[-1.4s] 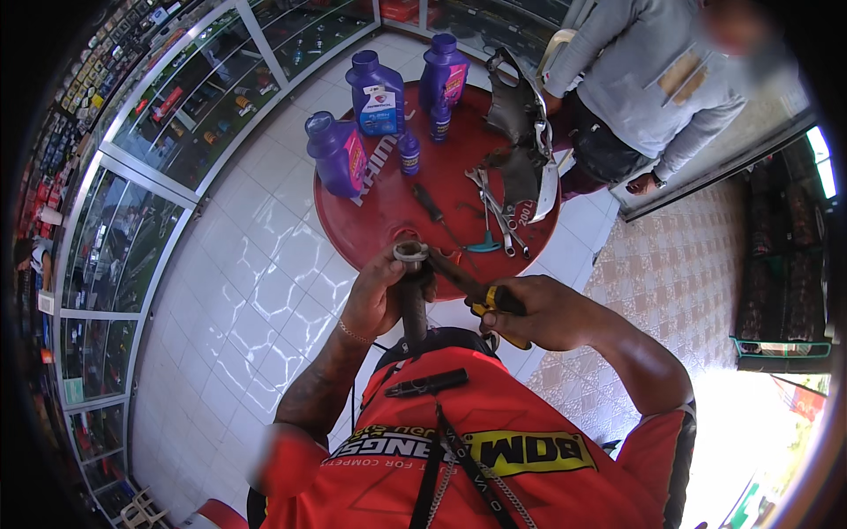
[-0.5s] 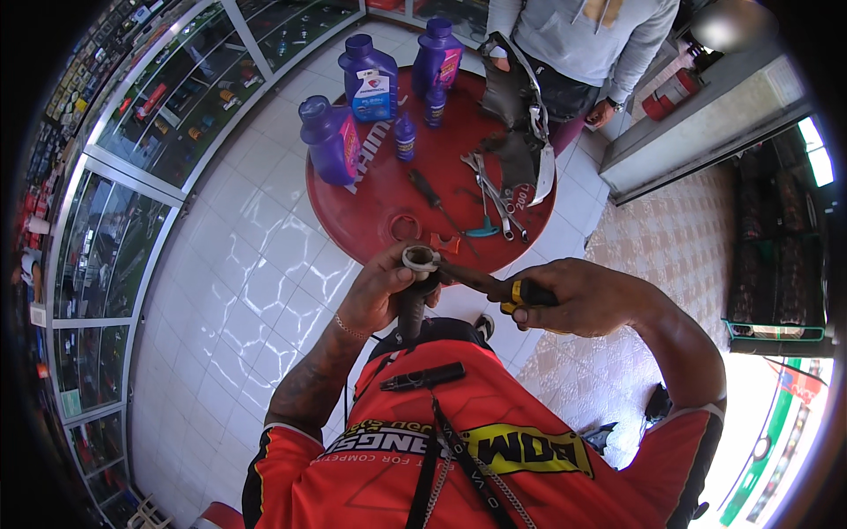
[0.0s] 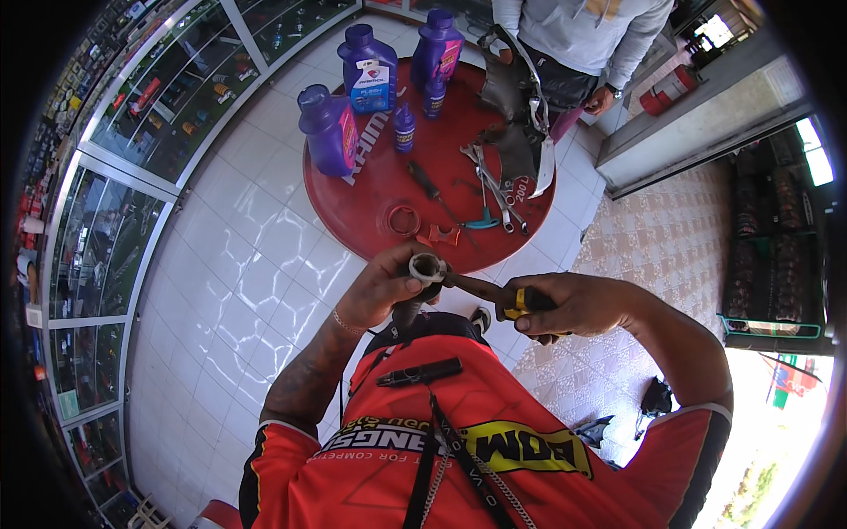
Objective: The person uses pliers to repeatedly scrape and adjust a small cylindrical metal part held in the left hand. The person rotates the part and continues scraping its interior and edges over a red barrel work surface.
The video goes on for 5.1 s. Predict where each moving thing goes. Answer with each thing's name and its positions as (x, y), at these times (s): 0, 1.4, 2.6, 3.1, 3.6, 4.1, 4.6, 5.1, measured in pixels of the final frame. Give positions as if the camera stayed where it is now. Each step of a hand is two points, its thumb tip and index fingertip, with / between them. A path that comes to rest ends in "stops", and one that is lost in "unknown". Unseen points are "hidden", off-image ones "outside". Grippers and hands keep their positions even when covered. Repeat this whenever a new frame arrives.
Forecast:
black throttle grip with pale cylindrical tube end: (414, 290) (428, 278) (437, 309) (420, 305) (405, 290) (431, 320) (408, 314) (476, 326)
long-nose pliers with yellow and black handles: (511, 299) (533, 305) (525, 316) (503, 339) (480, 330) (502, 319) (502, 308) (552, 302)
left hand: (417, 285)/(440, 264) (436, 325)/(448, 301) (436, 347)/(449, 330) (424, 344)/(434, 320) (410, 327)/(413, 308) (418, 346)/(440, 327) (404, 287)/(430, 264) (479, 283)/(495, 275)
right hand: (510, 326)/(505, 318) (555, 311)/(535, 273) (552, 326)/(537, 308) (507, 354)/(494, 319) (484, 347)/(474, 310) (535, 333)/(528, 318) (520, 335)/(484, 336) (575, 318)/(539, 323)

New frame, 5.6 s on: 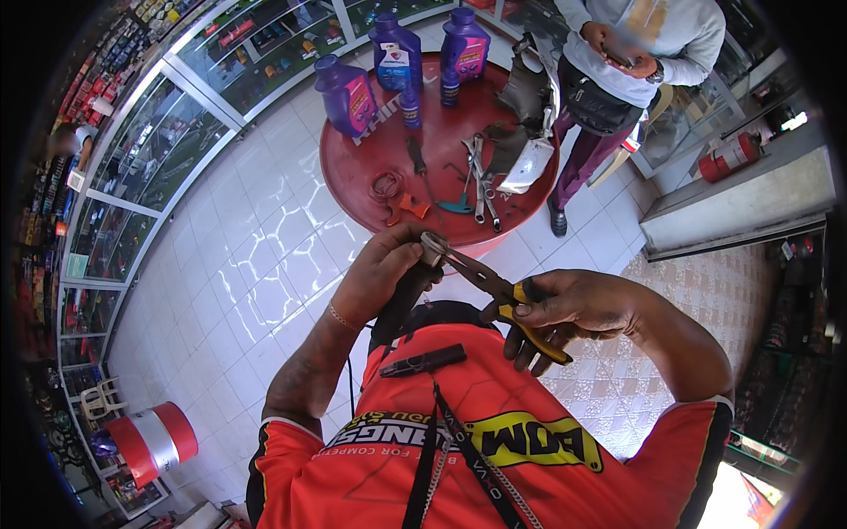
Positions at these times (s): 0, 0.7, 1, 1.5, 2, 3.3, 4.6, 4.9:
black throttle grip with pale cylindrical tube end: (409, 287) (369, 235) (351, 229) (340, 235) (338, 236) (359, 207) (339, 241) (337, 240)
long-nose pliers with yellow and black handles: (506, 294) (444, 251) (411, 255) (401, 254) (415, 257) (447, 249) (411, 228) (406, 237)
left hand: (415, 247)/(438, 240) (379, 211)/(389, 193) (354, 223)/(362, 199) (340, 232)/(346, 210) (338, 237)/(350, 213) (360, 207)/(354, 177) (346, 210)/(354, 200) (338, 219)/(352, 201)
right hand: (514, 312)/(500, 320) (437, 265)/(450, 289) (399, 274)/(413, 290) (390, 273)/(395, 282) (415, 282)/(416, 278) (439, 280)/(430, 269) (413, 239)/(411, 255) (410, 256)/(403, 267)

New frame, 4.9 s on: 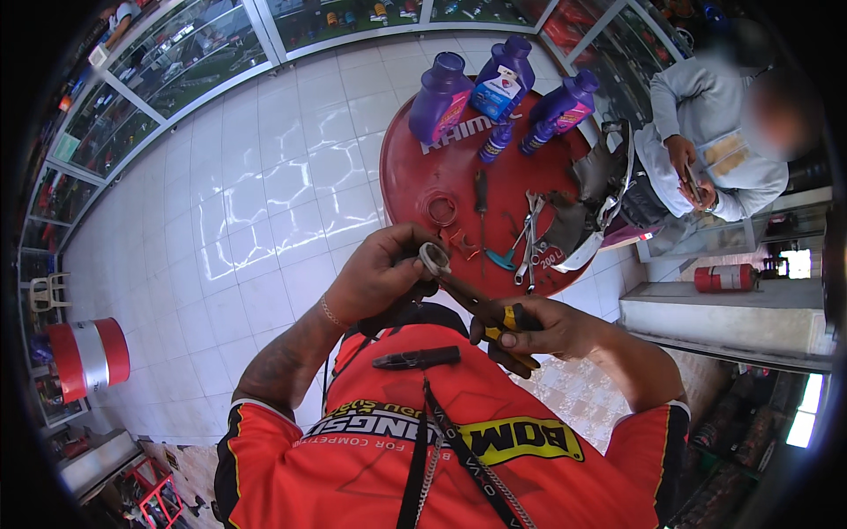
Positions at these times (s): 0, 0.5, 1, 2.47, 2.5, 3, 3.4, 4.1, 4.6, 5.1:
black throttle grip with pale cylindrical tube end: (413, 283) (403, 279) (420, 276) (474, 321) (474, 321) (463, 319) (462, 327) (495, 342) (546, 359) (587, 362)
long-nose pliers with yellow and black handles: (495, 315) (501, 317) (484, 307) (519, 332) (523, 333) (540, 303) (535, 317) (554, 327) (544, 353) (594, 361)
left hand: (423, 262)/(442, 247) (415, 239)/(432, 234) (424, 232)/(443, 226) (479, 263)/(493, 249) (481, 267)/(495, 254) (455, 249)/(499, 254) (445, 260)/(492, 264) (486, 287)/(526, 283) (547, 307)/(576, 297) (618, 332)/(627, 296)
right hand: (501, 342)/(475, 337) (501, 337)/(479, 317) (481, 331)/(461, 307) (521, 364)/(499, 326) (526, 365)/(504, 324) (534, 339)/(521, 296) (529, 355)/(519, 303) (547, 358)/(542, 320) (516, 403)/(529, 337) (571, 408)/(564, 346)

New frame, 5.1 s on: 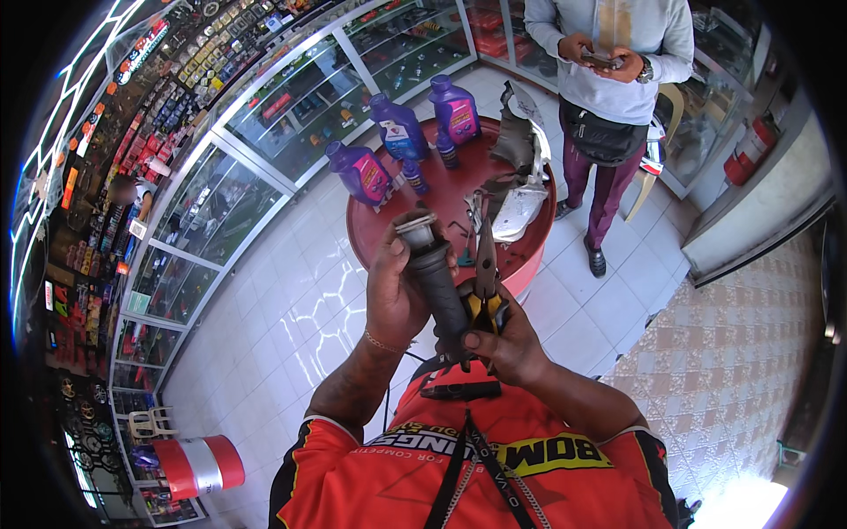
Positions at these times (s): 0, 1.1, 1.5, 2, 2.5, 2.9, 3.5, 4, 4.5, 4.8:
black throttle grip with pale cylindrical tube end: (438, 287) (473, 257) (447, 240) (396, 219) (343, 195) (318, 170) (312, 185) (322, 188) (316, 194) (317, 194)
long-nose pliers with yellow and black handles: (486, 291) (568, 233) (547, 218) (493, 191) (404, 125) (311, 100) (350, 245) (352, 264) (351, 265) (343, 264)
left hand: (392, 242)/(425, 215) (421, 264)/(419, 221) (404, 262)/(393, 214) (361, 249)/(345, 205) (331, 245)/(307, 205) (311, 232)/(312, 192) (298, 228)/(303, 203) (302, 230)/(310, 204) (296, 236)/(306, 208) (299, 239)/(304, 212)
right hand: (459, 340)/(459, 292) (516, 282)/(547, 218) (495, 265)/(529, 200) (443, 236)/(474, 173) (387, 190)/(377, 129) (334, 146)/(289, 104) (330, 261)/(351, 255) (340, 276)/(358, 273) (341, 282)/(352, 272) (328, 283)/(348, 279)

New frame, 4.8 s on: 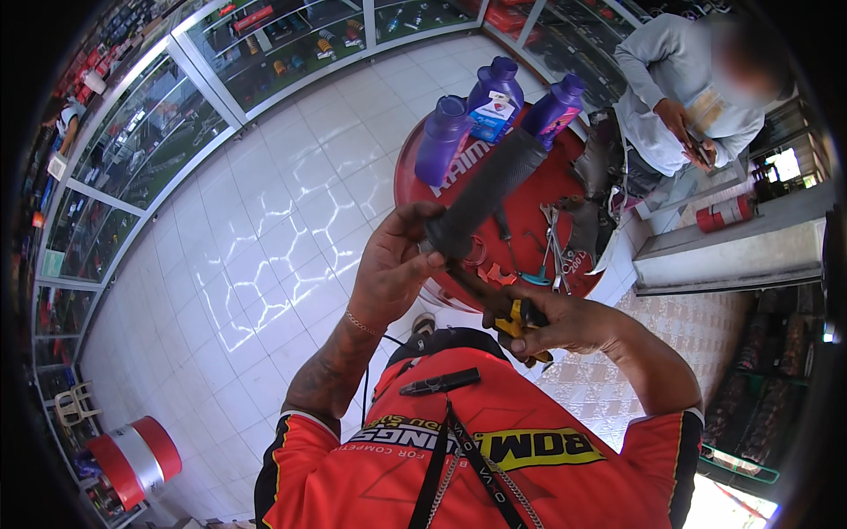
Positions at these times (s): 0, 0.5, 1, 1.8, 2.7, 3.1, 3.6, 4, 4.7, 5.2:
black throttle grip with pale cylindrical tube end: (486, 194) (492, 215) (443, 200) (405, 265) (445, 264) (437, 271) (440, 270) (435, 267) (425, 262) (410, 272)
long-nose pliers with yellow and black handles: (504, 309) (494, 318) (453, 279) (490, 190) (529, 177) (526, 175) (552, 186) (531, 190) (528, 166) (502, 180)
left hand: (437, 261)/(436, 209) (441, 270)/(443, 217) (411, 239)/(392, 194) (418, 241)/(365, 205) (443, 277)/(407, 172) (432, 271)/(397, 168) (439, 270)/(401, 190) (440, 266)/(401, 191) (429, 256)/(382, 169) (414, 257)/(379, 178)
right hand: (507, 345)/(489, 321) (482, 358)/(476, 333) (440, 316)/(442, 292) (521, 201)/(503, 164) (544, 173)/(530, 141) (530, 175)/(516, 139) (593, 194)/(567, 146) (567, 211)/(562, 159) (563, 163)/(545, 125) (515, 178)/(498, 143)

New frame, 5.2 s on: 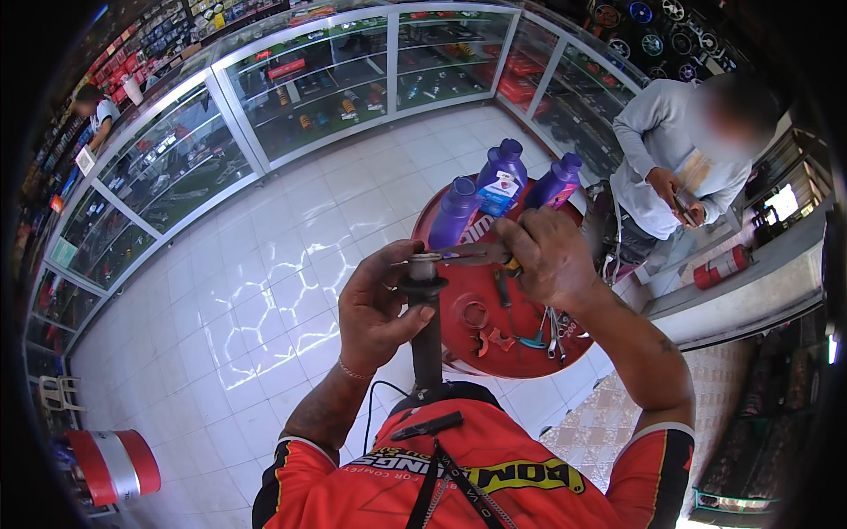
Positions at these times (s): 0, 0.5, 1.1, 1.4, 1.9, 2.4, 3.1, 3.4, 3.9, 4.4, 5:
black throttle grip with pale cylindrical tube end: (425, 325) (423, 321) (426, 331) (431, 342) (443, 356) (472, 356) (490, 354) (484, 357) (478, 361) (486, 370) (484, 377)
long-nose pliers with yellow and black handles: (503, 254) (502, 255) (504, 327) (519, 334) (539, 343) (561, 357) (559, 376) (552, 377) (541, 382) (549, 389) (544, 398)
left hand: (429, 313)/(405, 248) (429, 310)/(404, 244) (434, 319)/(422, 258) (440, 336)/(435, 271) (449, 359)/(459, 298) (490, 362)/(493, 311) (483, 368)/(512, 327) (478, 366)/(506, 330) (475, 372)/(500, 336) (485, 375)/(509, 342) (480, 382)/(503, 352)
right hand: (513, 252)/(501, 223) (508, 258)/(497, 225) (499, 354)/(477, 338) (520, 361)/(495, 360) (547, 372)/(528, 374) (564, 388)/(552, 389) (556, 399)/(560, 402) (548, 401)/(552, 402) (536, 406)/(541, 409) (545, 410)/(545, 416) (540, 420)/(544, 424)

